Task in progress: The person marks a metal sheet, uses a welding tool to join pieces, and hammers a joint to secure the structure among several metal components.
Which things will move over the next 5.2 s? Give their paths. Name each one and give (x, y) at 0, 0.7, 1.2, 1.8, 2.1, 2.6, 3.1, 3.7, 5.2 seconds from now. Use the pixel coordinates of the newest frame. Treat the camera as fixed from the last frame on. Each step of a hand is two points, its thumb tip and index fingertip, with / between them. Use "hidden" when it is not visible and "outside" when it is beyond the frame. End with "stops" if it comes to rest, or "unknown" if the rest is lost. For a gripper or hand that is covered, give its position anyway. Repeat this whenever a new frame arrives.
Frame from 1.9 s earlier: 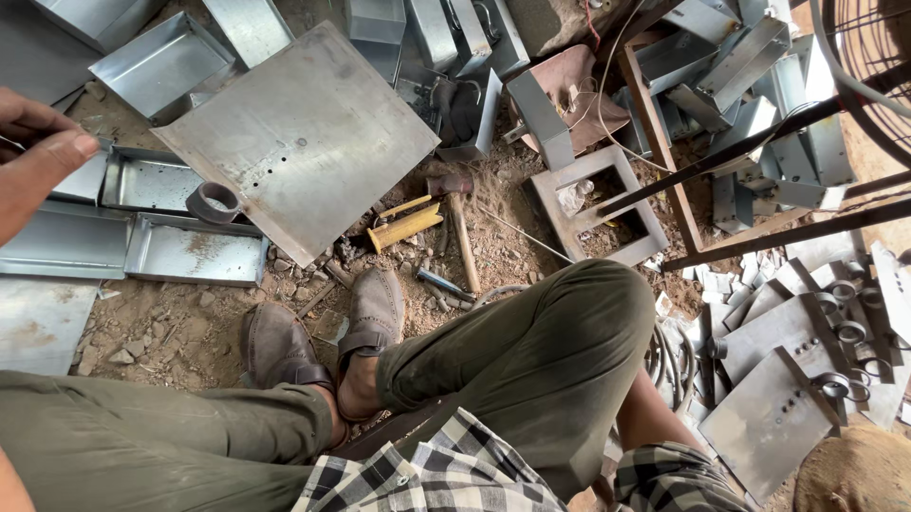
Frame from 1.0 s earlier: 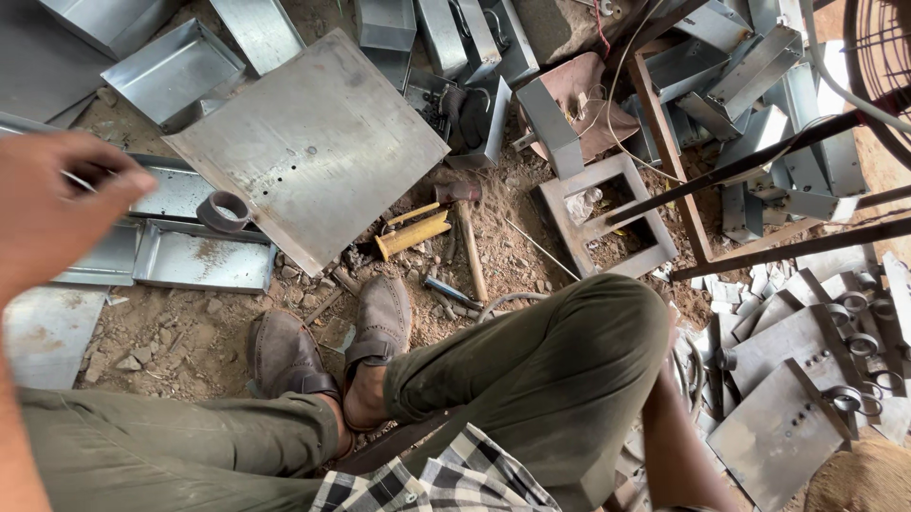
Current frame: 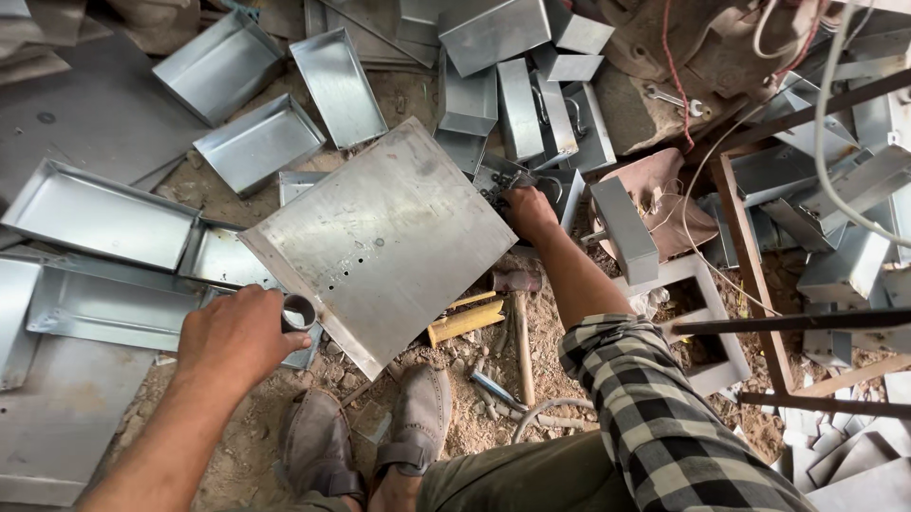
square steel sheet with ring bracket: (379, 245) (369, 239) (366, 238) (363, 237) (377, 244) (414, 167) (362, 172) (389, 165) (423, 196)
small dark rag: (521, 185) (517, 179) (518, 177) (540, 291) (480, 380) (455, 373) (442, 310) (393, 256) (416, 270)
left hand: (311, 343)/(281, 326) (322, 349)/(283, 329) (330, 347)/(286, 329) (323, 320)/(290, 314) (332, 302)/(309, 304) (298, 270)/(292, 296) (277, 282)/(294, 315) (280, 291)/(292, 309) (294, 292)/(297, 311)
right hand: (507, 208)/(504, 199) (500, 203)/(500, 205) (509, 192)/(504, 184) (519, 310)/(520, 290) (471, 399)/(475, 382) (464, 383)/(453, 369) (429, 314)/(425, 302) (375, 252)/(376, 244) (392, 255)/(383, 252)

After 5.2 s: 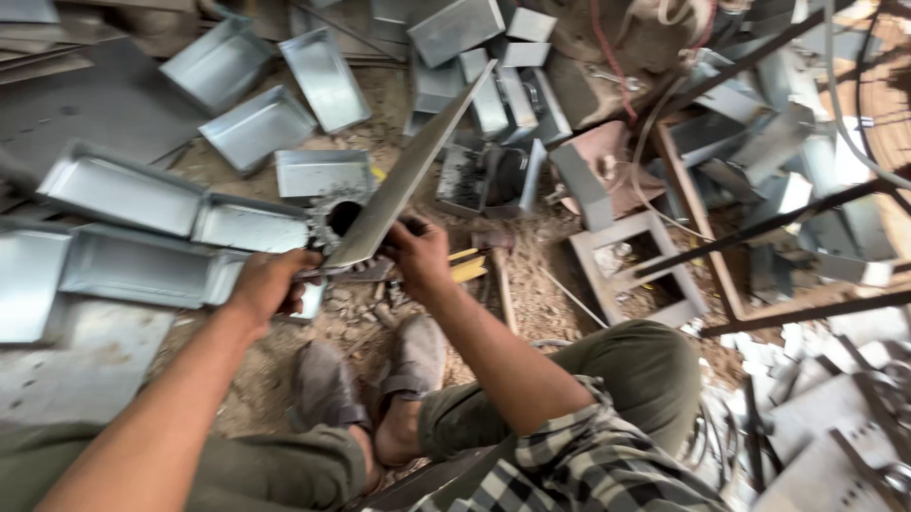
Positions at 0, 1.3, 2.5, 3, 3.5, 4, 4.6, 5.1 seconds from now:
square steel sheet with ring bracket: (410, 168) (406, 165) (407, 180) (411, 187) (385, 216) (375, 210) stops
small dark rag: (410, 228) (402, 228) (410, 231) hidden hidden hidden hidden (468, 252)
left hand: (311, 254)/(315, 272) (308, 258)/(319, 268) (318, 264)/(321, 283) (328, 267)/(328, 279) (347, 269)/(319, 274) (352, 282)/(329, 287) (358, 292)/(333, 295) (351, 298)/(327, 301)
right hand: (389, 219)/(381, 219) (382, 227)/(379, 223) (389, 229)/(383, 227) (401, 234)/(385, 232) (419, 235)/(384, 234) (416, 242)/(380, 246) (455, 253)/(417, 257) (497, 238)/(464, 243)

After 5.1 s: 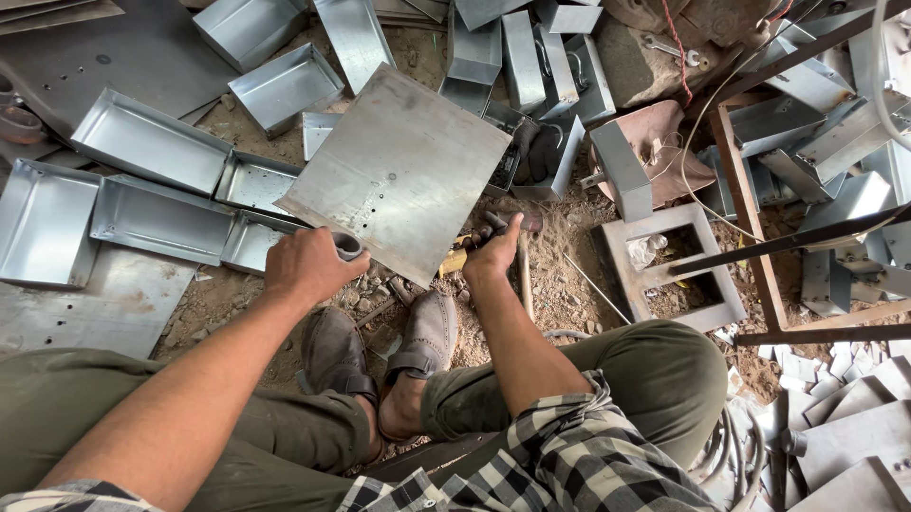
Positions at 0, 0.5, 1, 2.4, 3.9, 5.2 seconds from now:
square steel sheet with ring bracket: (396, 171) (391, 174) (388, 168) (390, 184) (371, 180) (374, 178)
small dark rag: (491, 226) (501, 195) (392, 193) (469, 153) (534, 136) (519, 162)
right hand: (523, 214)/(488, 217) (483, 186)/(506, 180) (378, 202)/(380, 199) (457, 156)/(456, 148) (521, 127)/(525, 129) (508, 184)/(496, 167)

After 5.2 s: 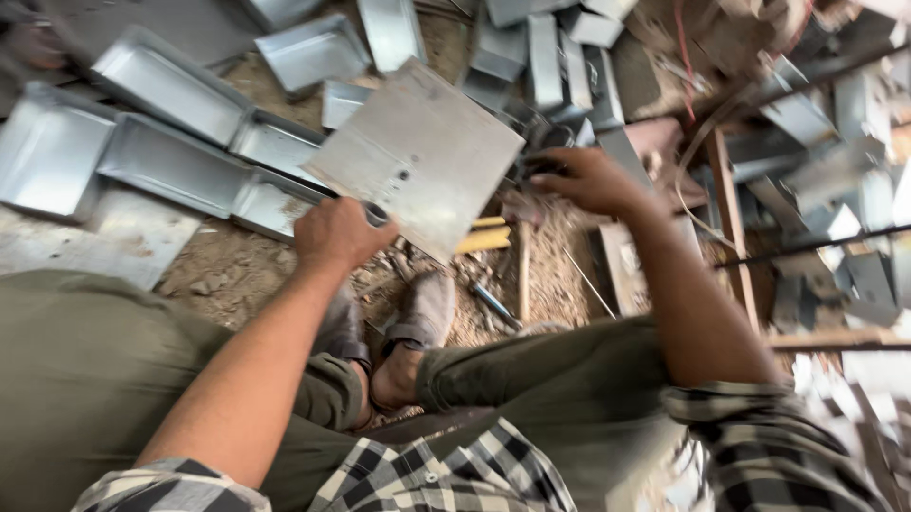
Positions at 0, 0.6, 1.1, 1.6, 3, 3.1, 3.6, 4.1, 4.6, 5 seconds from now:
square steel sheet with ring bracket: (414, 158) (426, 136) (419, 143) (419, 147) (409, 153) stops
yellow and black welding electrode holder with rod: hidden hidden hidden (733, 319) (583, 276) (587, 277) (581, 279) stops
small dark rag: (541, 162) (548, 143) stops
right hand: (543, 181)/(532, 163) (611, 358)/(602, 352) (611, 357)/(603, 351) (710, 338)/(700, 318) (548, 310)/(578, 278) (549, 311)/(579, 280) (549, 312)/(576, 277) (549, 313)/(576, 282) stops

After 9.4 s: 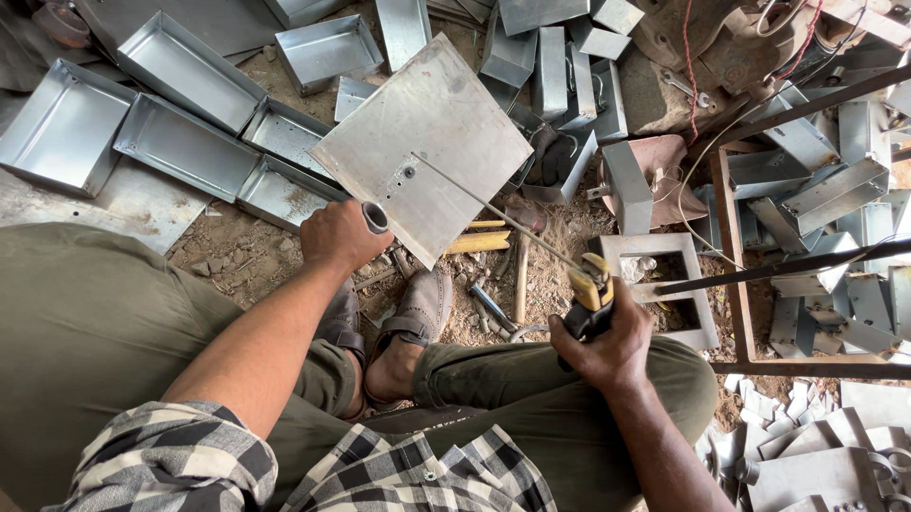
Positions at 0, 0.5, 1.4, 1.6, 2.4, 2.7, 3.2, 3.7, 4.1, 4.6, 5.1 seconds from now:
yellow and black welding electrode holder with rod: (592, 292) (588, 291) (586, 291) (585, 293) (593, 293) (582, 292) stops

